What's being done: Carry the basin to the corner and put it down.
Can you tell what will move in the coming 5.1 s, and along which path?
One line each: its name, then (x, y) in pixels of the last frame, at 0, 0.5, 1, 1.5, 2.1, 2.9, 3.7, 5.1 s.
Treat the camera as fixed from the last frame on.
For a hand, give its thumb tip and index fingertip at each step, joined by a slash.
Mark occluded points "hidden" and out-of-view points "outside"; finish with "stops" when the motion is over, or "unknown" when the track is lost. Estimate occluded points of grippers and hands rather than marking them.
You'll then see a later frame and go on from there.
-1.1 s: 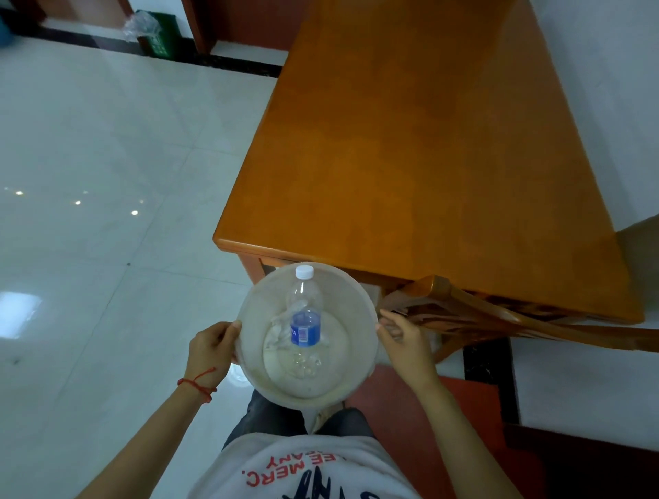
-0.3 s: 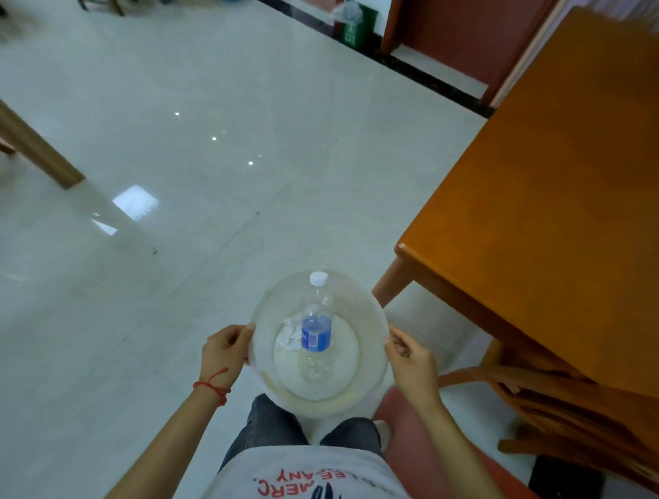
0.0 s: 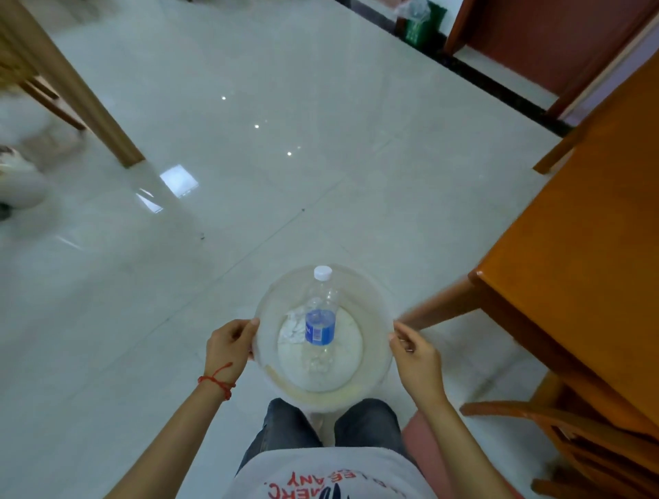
translucent plastic basin: (323, 339) (311, 264) (353, 177) (398, 100) (489, 50) (558, 10) (566, 71) (530, 141)
clear water bottle with blue label: (320, 321) (309, 251) (354, 167) (401, 92) (492, 43) (563, 6) (569, 69) (530, 138)
left hand: (255, 318)/(262, 331) (252, 247)/(259, 255) (307, 150)/(309, 161) (367, 71)/(365, 82) (459, 27)/(458, 34) outside (553, 53)/(551, 57) (522, 125)/(516, 129)
right hand: (392, 335)/(393, 320) (370, 257)/(372, 249) (407, 184)/(410, 182) (444, 113)/(448, 115) (531, 60)/(533, 63) (592, 23)/(593, 28) (587, 86)/(586, 90) (542, 156)/(544, 159)

